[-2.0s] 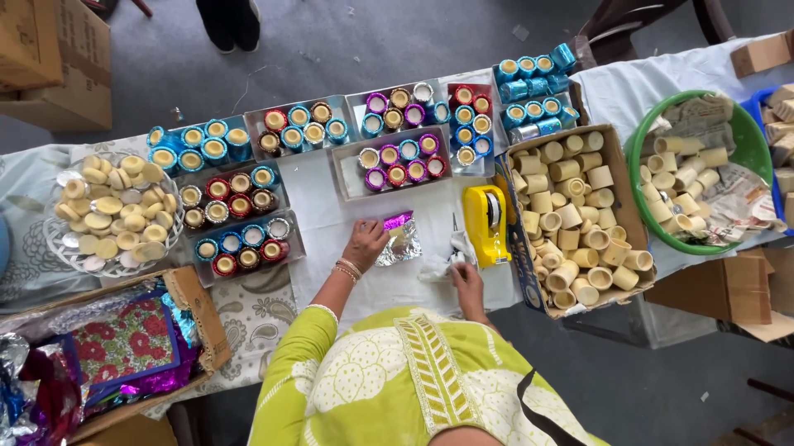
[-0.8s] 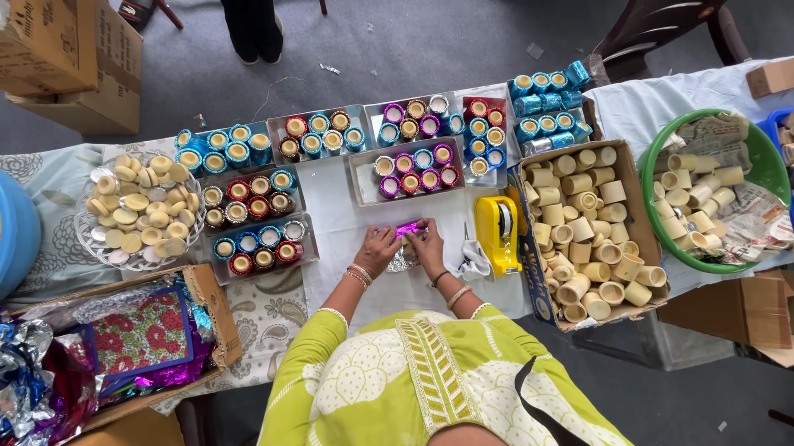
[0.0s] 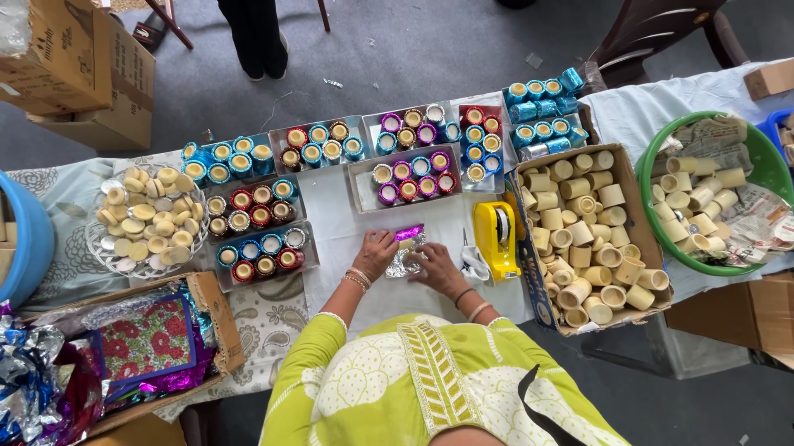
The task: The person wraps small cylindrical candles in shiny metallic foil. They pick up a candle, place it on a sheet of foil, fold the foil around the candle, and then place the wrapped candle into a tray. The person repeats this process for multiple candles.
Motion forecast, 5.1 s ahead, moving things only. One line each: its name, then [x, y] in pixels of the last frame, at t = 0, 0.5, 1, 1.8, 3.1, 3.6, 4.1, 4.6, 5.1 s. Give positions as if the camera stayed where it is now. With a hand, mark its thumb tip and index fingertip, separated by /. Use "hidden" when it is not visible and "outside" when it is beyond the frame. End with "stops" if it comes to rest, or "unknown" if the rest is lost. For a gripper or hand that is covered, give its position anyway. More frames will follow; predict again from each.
purple metallic foil wrapper with candle: [406, 248] [406, 235] [402, 240] [402, 242] [410, 231] stops
strip of clear tape: hidden hidden hidden hidden hidden hidden [512, 266] [511, 279] [460, 266]
left hand: [395, 250]/[396, 243] [403, 258]/[396, 243] [398, 245]/[395, 242] [389, 243]/[398, 238] [402, 247]/[404, 229] stops
right hand: [409, 273]/[410, 254] [410, 247]/[411, 240] [407, 238]/[407, 232] [406, 235]/[406, 230] [521, 255]/[523, 254] [510, 264]/[515, 264] [513, 270]/[517, 269] [511, 280]/[511, 280] [458, 266]/[461, 265]

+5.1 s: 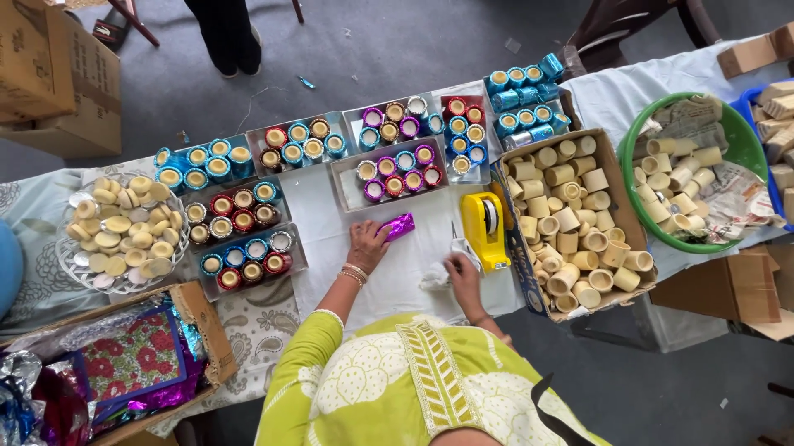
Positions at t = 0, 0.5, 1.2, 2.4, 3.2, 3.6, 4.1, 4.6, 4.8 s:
strip of clear tape: [447, 261] [394, 226] hidden hidden hidden hidden hidden hidden hidden
left hand: [388, 245]/[391, 226] [388, 244]/[389, 226] [386, 246]/[389, 224] [383, 246]/[376, 217] [381, 237]/[372, 222] [387, 250]/[382, 232] [387, 239]/[384, 224] [383, 233]/[380, 225] [382, 232]/[377, 217]
right hand: [445, 262]/[447, 260] [393, 225]/[397, 223] [394, 227]/[398, 222] [393, 245]/[381, 215] [393, 241]/[416, 202] [394, 247]/[399, 222] [388, 247]/[387, 219] [392, 236]/[392, 221] [392, 234]/[395, 218]

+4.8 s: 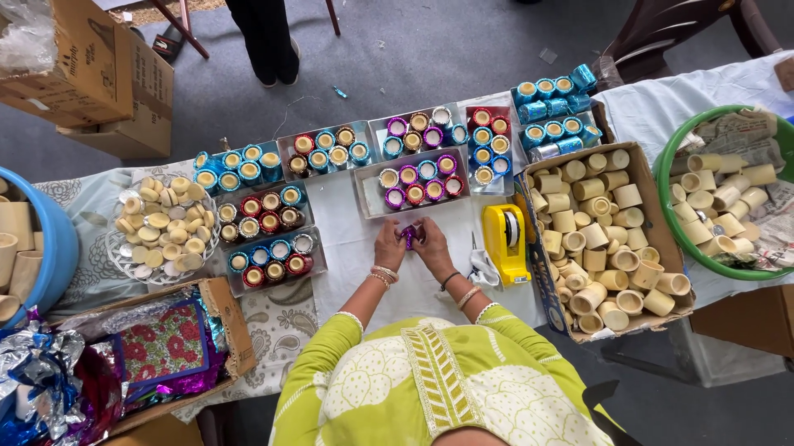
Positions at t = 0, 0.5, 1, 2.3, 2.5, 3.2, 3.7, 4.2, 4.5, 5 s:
right hand: [412, 238]/[416, 222] [411, 237]/[417, 221] [410, 237]/[415, 222] [412, 235]/[406, 224] [409, 233]/[406, 224] [410, 235]/[408, 231] [411, 245]/[405, 237] [421, 242]/[418, 236] [414, 241]/[412, 238] [411, 243]/[407, 235]

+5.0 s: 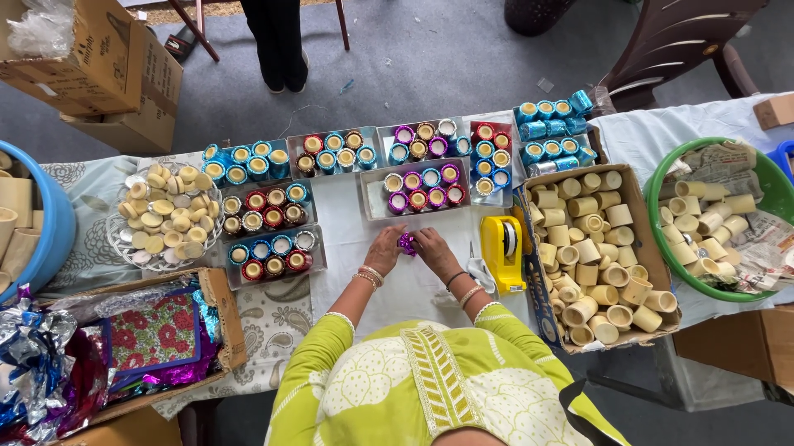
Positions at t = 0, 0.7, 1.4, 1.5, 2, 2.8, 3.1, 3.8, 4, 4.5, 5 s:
strip of clear tape: hidden hidden hidden hidden hidden hidden hidden [520, 270] [517, 274] [514, 281] [514, 286]
right hand: [413, 243]/[410, 235] [410, 245]/[412, 240] [415, 246]/[412, 239] [418, 247]/[412, 238] [422, 258]/[412, 240] [513, 257]/[514, 247] [520, 261]/[523, 263] [517, 275]/[524, 267] [518, 277]/[521, 273] [522, 278]/[520, 276] [513, 288]/[517, 287]

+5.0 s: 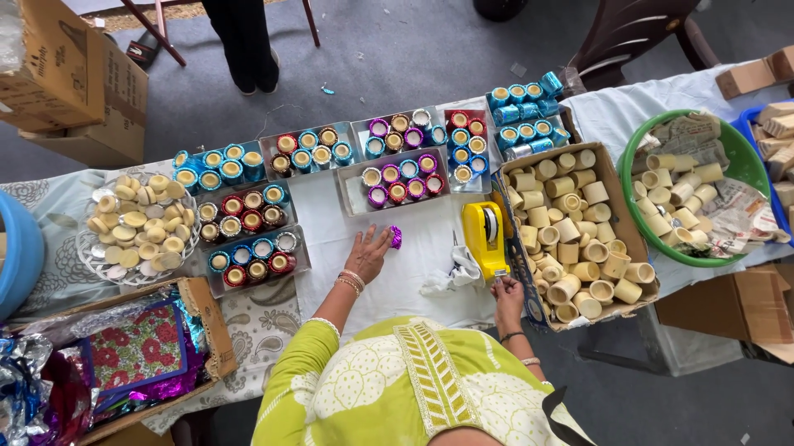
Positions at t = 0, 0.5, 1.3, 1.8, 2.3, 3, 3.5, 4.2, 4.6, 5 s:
strip of clear tape: [499, 276] [499, 276] [398, 228] hidden hidden hidden hidden hidden hidden hidden
left hand: [377, 252]/[391, 232] [375, 252]/[391, 233] [376, 253]/[391, 231] [377, 252]/[390, 233] [376, 251]/[389, 226] [377, 252]/[388, 230] [373, 253]/[385, 228] [390, 241]/[390, 215] [388, 240]/[379, 220] [378, 239]/[380, 219]
right hand: [498, 278]/[502, 277] [497, 276]/[496, 276] [398, 226]/[399, 227] [392, 226]/[394, 224] [394, 229]/[404, 216] [393, 229]/[402, 222] [401, 220]/[400, 222] [411, 221]/[410, 222] [390, 239]/[396, 212] [390, 236]/[392, 213]

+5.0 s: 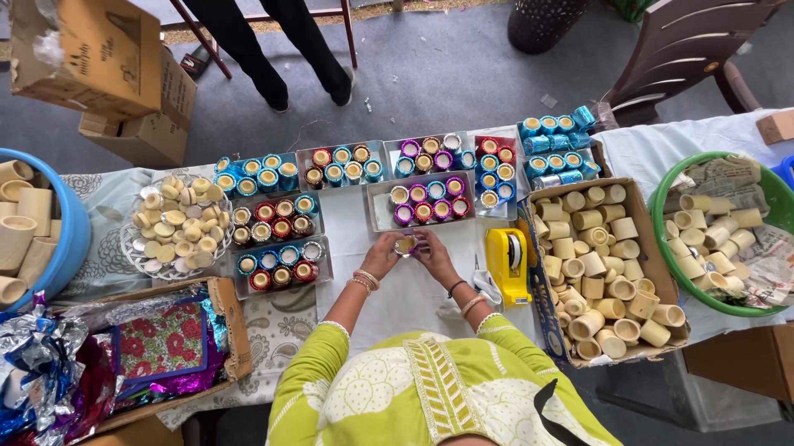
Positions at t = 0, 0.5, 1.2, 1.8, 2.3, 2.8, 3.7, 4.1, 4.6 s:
left hand: [400, 255]/[404, 235] [407, 248]/[410, 237] [413, 252]/[413, 243] [415, 251]/[413, 244] [412, 247]/[410, 243] [410, 244]/[411, 240] [408, 263]/[413, 254] stops
right hand: [412, 253]/[416, 230] [420, 247]/[413, 237] [419, 247]/[417, 240] [415, 249]/[414, 238] [420, 236]/[421, 225] [419, 257]/[416, 248] [415, 257]/[417, 249] [428, 242]/[426, 235] [419, 248]/[415, 242]

